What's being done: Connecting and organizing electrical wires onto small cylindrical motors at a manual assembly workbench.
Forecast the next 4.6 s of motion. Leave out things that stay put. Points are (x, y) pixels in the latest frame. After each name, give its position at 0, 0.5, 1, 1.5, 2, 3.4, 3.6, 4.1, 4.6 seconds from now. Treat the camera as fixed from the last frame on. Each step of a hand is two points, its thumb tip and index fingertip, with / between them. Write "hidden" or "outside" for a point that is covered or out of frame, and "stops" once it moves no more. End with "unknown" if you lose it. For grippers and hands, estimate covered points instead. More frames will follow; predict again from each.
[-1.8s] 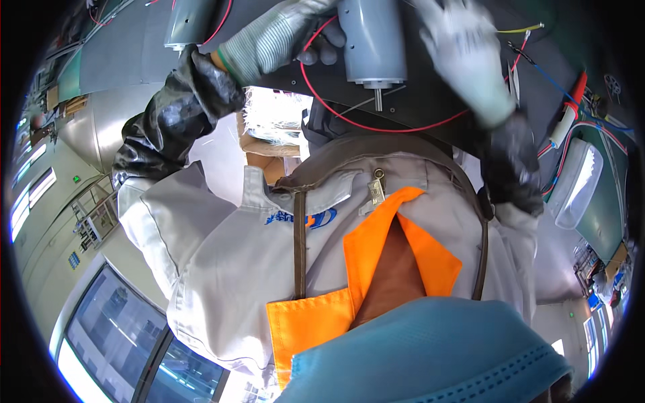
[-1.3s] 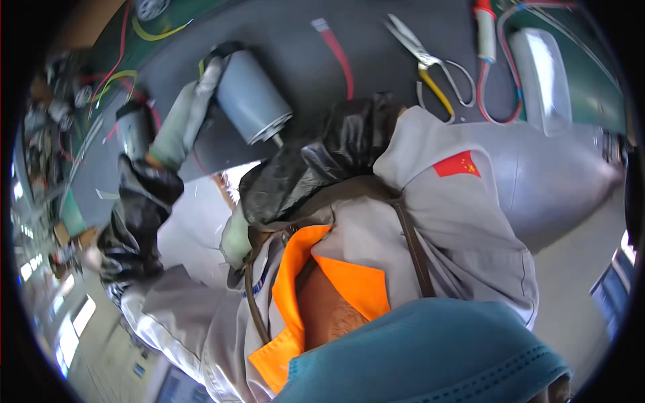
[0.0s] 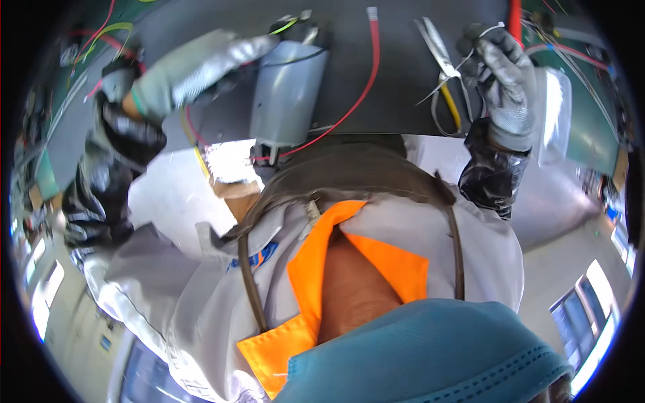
grey cylindrical motor with wires: (287, 91) (284, 101) (294, 103) (296, 100) (307, 97) (311, 99) (294, 85) (316, 106) (317, 107)
white zip tie: (459, 65) (389, 66) (301, 81) (301, 58) (315, 25) hidden hidden hidden hidden
left hand: (268, 45)/(243, 72) (256, 34)/(252, 87) (269, 38)/(276, 51) (275, 47)/(281, 40) (300, 51)/(304, 36) (315, 50)/(313, 44) (271, 53)/(272, 45) (321, 59)/(319, 48) (329, 66)/(323, 55)
right hand: (494, 45)/(485, 32) (309, 85)/(286, 83) (314, 66)/(290, 51) (331, 53)/(310, 39) (328, 13)/outside (343, 4)/(321, 20) (501, 8)/outside (432, 90)/(423, 73) (555, 81)/(561, 84)

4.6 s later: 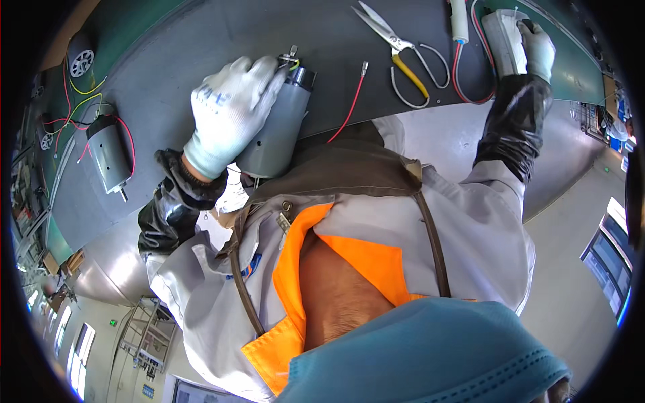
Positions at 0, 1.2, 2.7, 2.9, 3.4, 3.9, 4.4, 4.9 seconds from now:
white zip tie: hidden (256, 87) (282, 52) (282, 48) (289, 52) (317, 42) (307, 46) (293, 51)
left hand: (278, 78)/(268, 69) (249, 76)/(253, 83) (268, 73)/(276, 68) (272, 73)/(281, 70) (276, 63)/(281, 64) (262, 63)/(250, 46) (279, 93)/(278, 78) (270, 94)/(266, 72)
right hand: (516, 21)/(522, 22) (299, 109)/(268, 111) (291, 43)/outside (287, 45)/outside (280, 52)/(264, 26) (348, 6)/(342, 1) (296, 36)/(282, 45) (326, 4)/outside

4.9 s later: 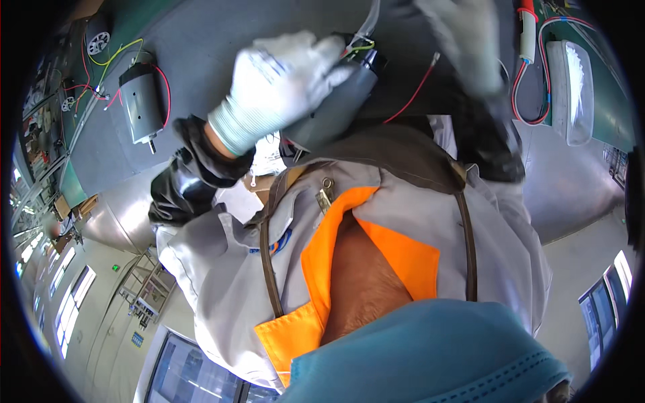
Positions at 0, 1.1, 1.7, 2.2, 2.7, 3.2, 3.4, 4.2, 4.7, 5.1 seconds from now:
grey cylindrical motor with wires: (338, 101) (313, 121) (327, 110) (329, 107) (334, 110) (321, 126) (314, 136) (335, 97) hidden hidden
scissors with yellow handle: hidden (445, 77) (409, 94) (429, 81) (419, 81) (408, 76) (403, 72) (472, 46) stops
white zip tie: (367, 25) (307, 65) (330, 66) (333, 58) (341, 53) hidden hidden hidden hidden hidden
left hand: (332, 63)/(333, 39) (326, 9)/(325, 13) (316, 77)/(319, 67) (310, 64)/(329, 54) (328, 70)/(336, 72) (327, 74)/(345, 63) (335, 78)/(351, 62) (316, 137)/(289, 76) outside (196, 123)/(206, 103)
right hand: outside (440, 105)/(430, 72) (410, 124)/(401, 61) (417, 107)/(427, 48) (410, 105)/(420, 49) (400, 112)/(409, 45) (394, 105)/(408, 46) (374, 88)/(369, 87) outside outside

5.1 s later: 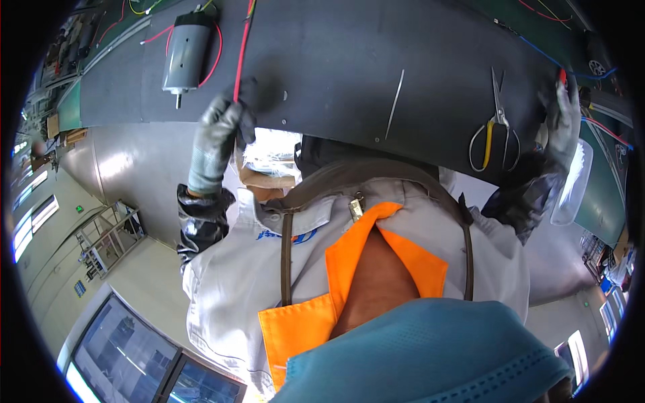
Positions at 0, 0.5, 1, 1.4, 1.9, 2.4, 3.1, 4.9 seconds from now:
blue test lead with clip: (544, 54) (466, 150) (460, 147) (456, 148) (441, 121) (440, 88) (444, 68) hidden
red and white test probe: (562, 79) (562, 79) (562, 79) (562, 79) (562, 79) (514, 35) outside hidden
left hand: (240, 104)/(252, 89) (303, 80)/(331, 79) (354, 43)/(371, 48) (358, 45)/(371, 52) (349, 46)/(374, 46) (342, 33)/(362, 36) (322, 34)/(347, 19) (235, 148)/(242, 132)
right hand: (553, 84)/(549, 72) (388, 138)/(374, 112) (404, 87)/(407, 46) (394, 87)/(400, 46) (403, 82)/(410, 36) (524, 71)/(533, 53) (478, 16)/outside unknown

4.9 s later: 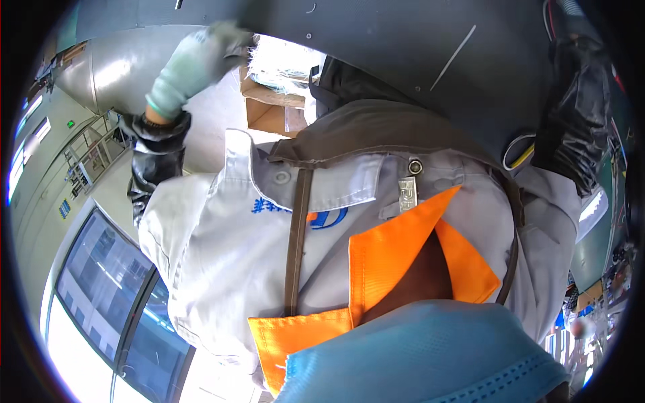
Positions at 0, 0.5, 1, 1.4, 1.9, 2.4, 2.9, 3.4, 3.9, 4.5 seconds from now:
grey cylindrical motor with wires: hidden hidden (397, 26) (373, 1) outside outside (396, 27) (419, 57) (386, 64) (382, 60)
white zip tie: hidden hidden hidden hidden hidden hidden hidden (497, 82) (385, 4) (394, 14)
left hand: (246, 53)/(258, 36) (354, 25)/outside (323, 16)/outside (325, 35)/(351, 29) outside outside outside outside/(368, 3) outside/(377, 18) outside/(351, 0)

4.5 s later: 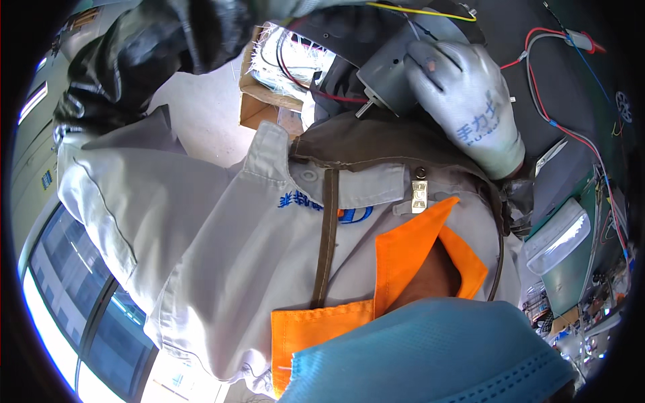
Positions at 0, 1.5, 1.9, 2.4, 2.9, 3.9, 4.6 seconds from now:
grey cylindrical motor with wires: (403, 66) (442, 83) (446, 83) (424, 68) (427, 70) (427, 70) (439, 67)
scissors with yellow handle: (539, 166) (539, 166) (539, 166) (539, 166) (539, 166) (502, 113) (542, 182)
white zip tie: (413, 28) (485, 37) (488, 34) (489, 52) (508, 34) (508, 34) hidden
left hand: (406, 5)/(374, 10) (461, 30)/(476, 14) (458, 38)/(467, 18) (428, 32)/(443, 27) (461, 26)/(464, 1) (535, 49)/(528, 41) (413, 94)/(432, 31)
right hand: (429, 88)/(413, 66) (498, 41)/(497, 26) (520, 37)/(515, 36) (502, 26)/(482, 25) (538, 96)/(548, 87) (485, 125)/(512, 88) (455, 100)/(454, 92)

